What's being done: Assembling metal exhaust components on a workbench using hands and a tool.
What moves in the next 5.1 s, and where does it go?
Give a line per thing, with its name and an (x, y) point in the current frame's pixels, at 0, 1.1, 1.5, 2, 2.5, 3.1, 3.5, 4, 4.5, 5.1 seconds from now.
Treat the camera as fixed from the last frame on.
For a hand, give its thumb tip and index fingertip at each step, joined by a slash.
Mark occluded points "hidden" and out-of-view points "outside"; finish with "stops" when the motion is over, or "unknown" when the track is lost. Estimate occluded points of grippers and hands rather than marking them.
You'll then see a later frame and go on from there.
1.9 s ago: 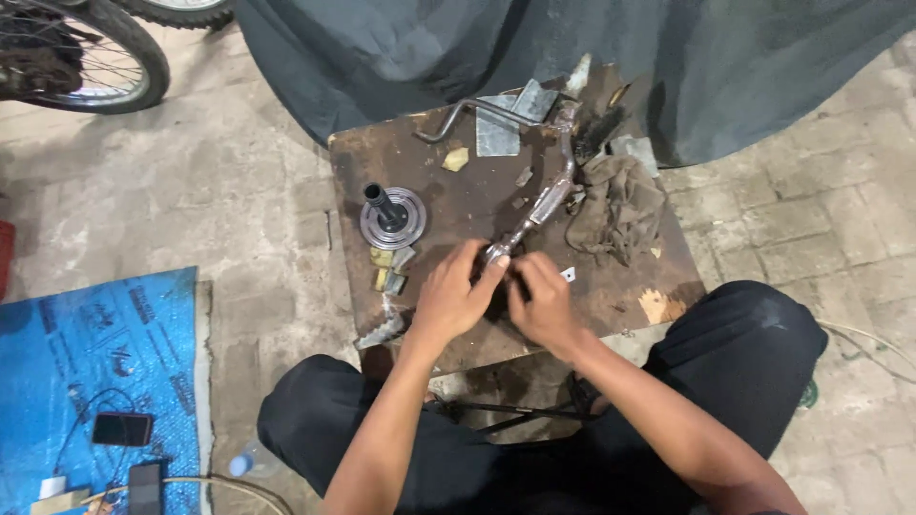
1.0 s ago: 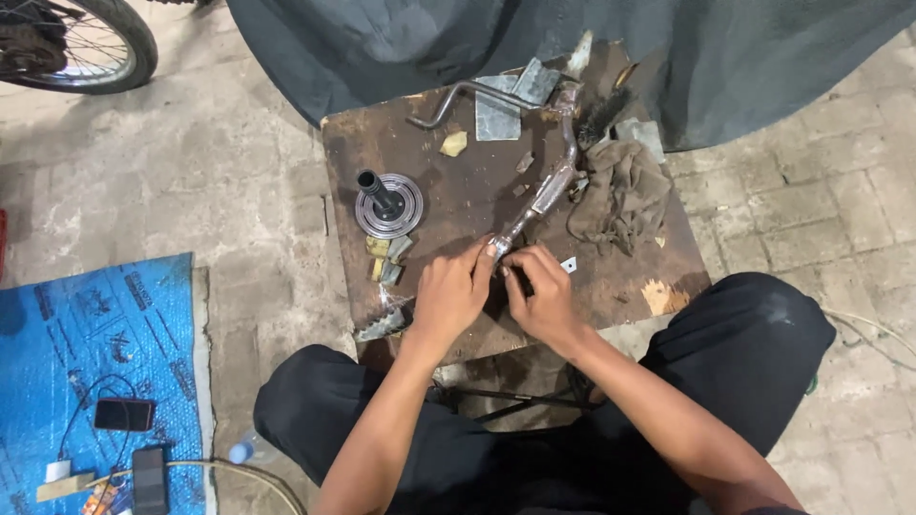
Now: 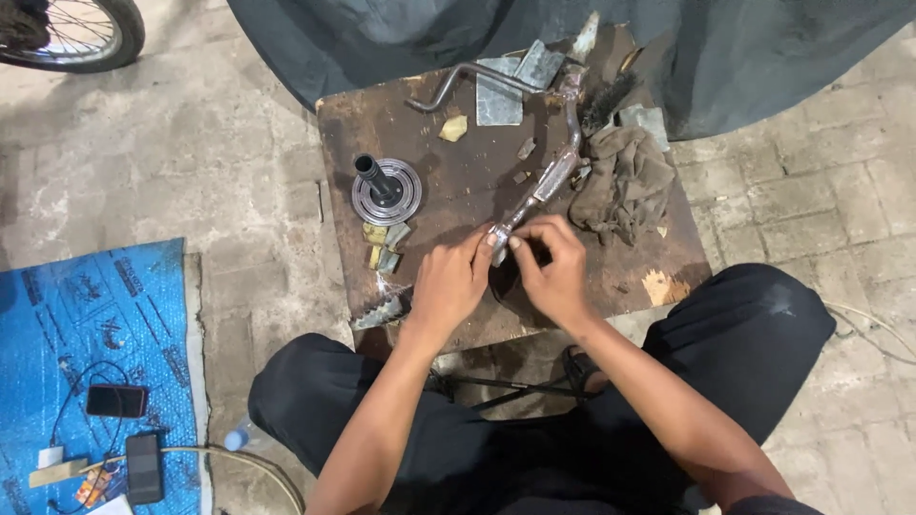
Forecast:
left hand: (489, 241)/(489, 238) (491, 236)/(490, 232) (491, 238)/(492, 233) (490, 240)/(490, 235) (489, 239)/(490, 245) (488, 259)/(485, 250) (490, 268)/(482, 240) (494, 280)/(488, 248) stops
right hand: (513, 236)/(516, 235) (513, 243)/(512, 244) (502, 261)/(501, 261) (512, 247)/(510, 249) (511, 244)/(510, 244) (513, 243)/(511, 245) (507, 254)/(506, 256) (506, 251)/(506, 250) (512, 242)/(509, 244) (507, 248)/(508, 249)

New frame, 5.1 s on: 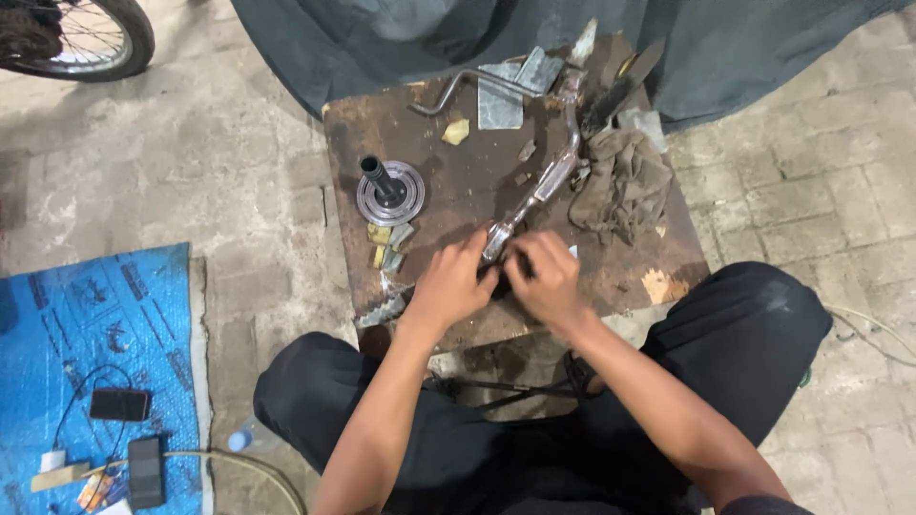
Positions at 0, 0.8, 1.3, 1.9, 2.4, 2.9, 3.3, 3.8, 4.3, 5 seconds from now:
right hand: (509, 249)/(509, 249) (513, 243)/(511, 247) (511, 246)/(510, 251) (508, 248)/(508, 251) (507, 246)/(509, 250) (558, 224)/(557, 217) (532, 242)/(534, 239) (494, 267)/(496, 271) (504, 249)/(516, 242) (504, 238)/(506, 250)

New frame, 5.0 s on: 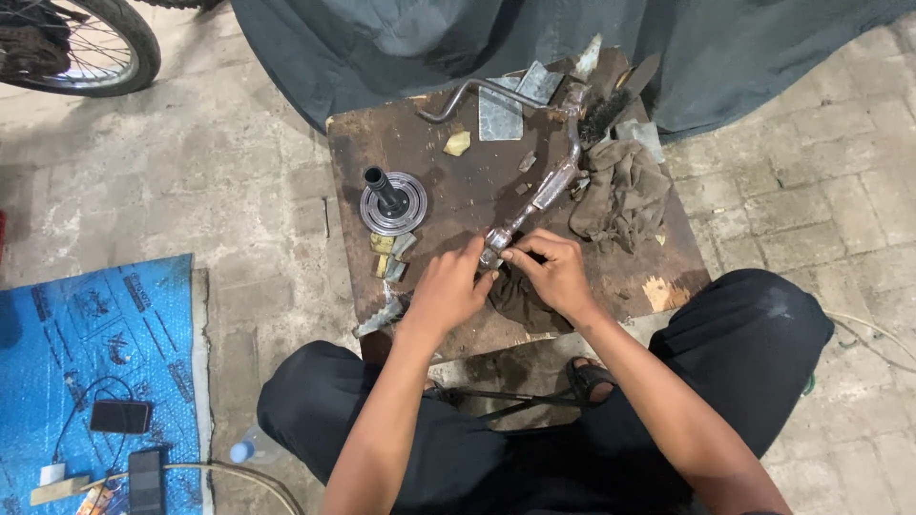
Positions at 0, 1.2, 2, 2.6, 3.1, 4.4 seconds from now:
right hand: (505, 245)/(507, 257) (509, 238)/(511, 250) (514, 247)/(513, 237) (512, 249)/(508, 251) (519, 244)/(511, 245) (517, 246)/(515, 244)

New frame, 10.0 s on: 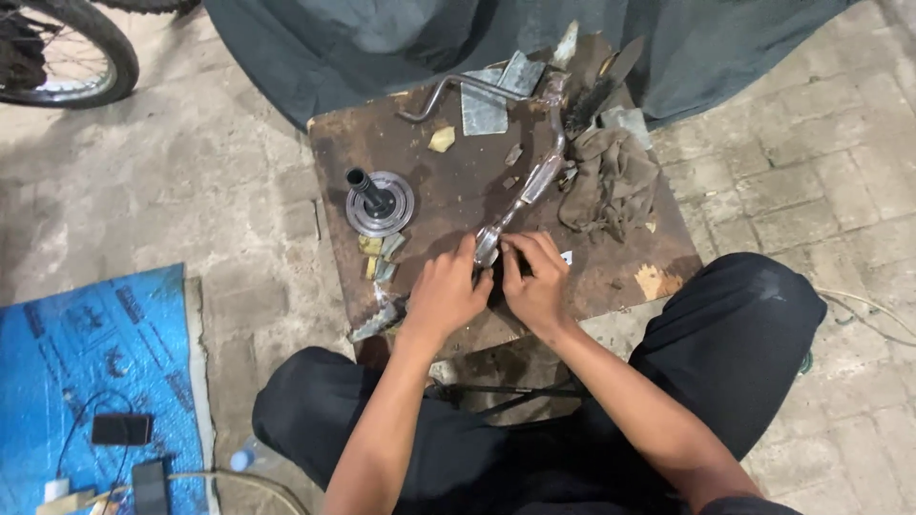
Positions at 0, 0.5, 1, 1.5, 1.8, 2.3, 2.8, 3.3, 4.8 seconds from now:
right hand: (508, 241)/(500, 243) (511, 238)/(503, 241) (510, 234)/(506, 234) (509, 230)/(508, 229) (510, 228)/(510, 224) (505, 229)/(503, 226) (507, 234)/(506, 232) (506, 224)/(504, 225) (500, 236)/(503, 219)

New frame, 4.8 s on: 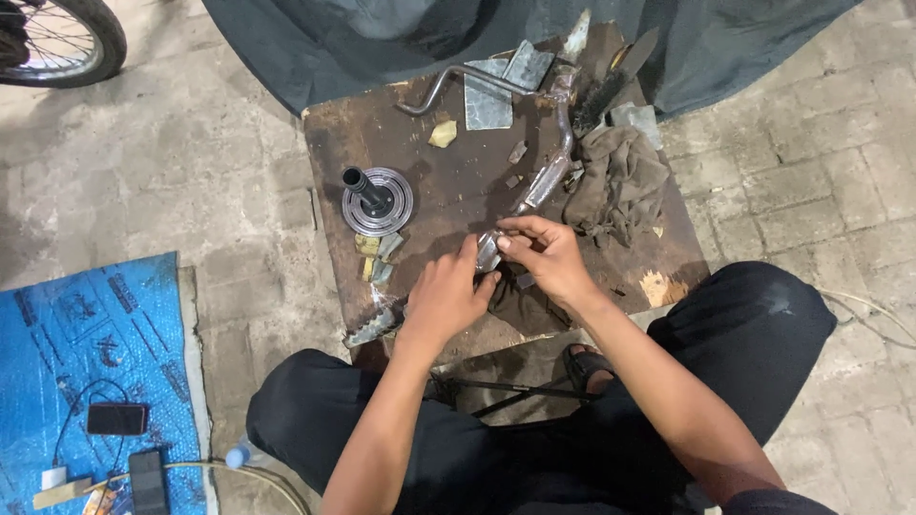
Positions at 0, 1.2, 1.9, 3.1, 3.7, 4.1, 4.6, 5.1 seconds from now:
right hand: (500, 241)/(502, 222) (497, 236)/(497, 222) (499, 243)/(501, 224) (493, 260)/(499, 231) (500, 249)/(497, 231) stops

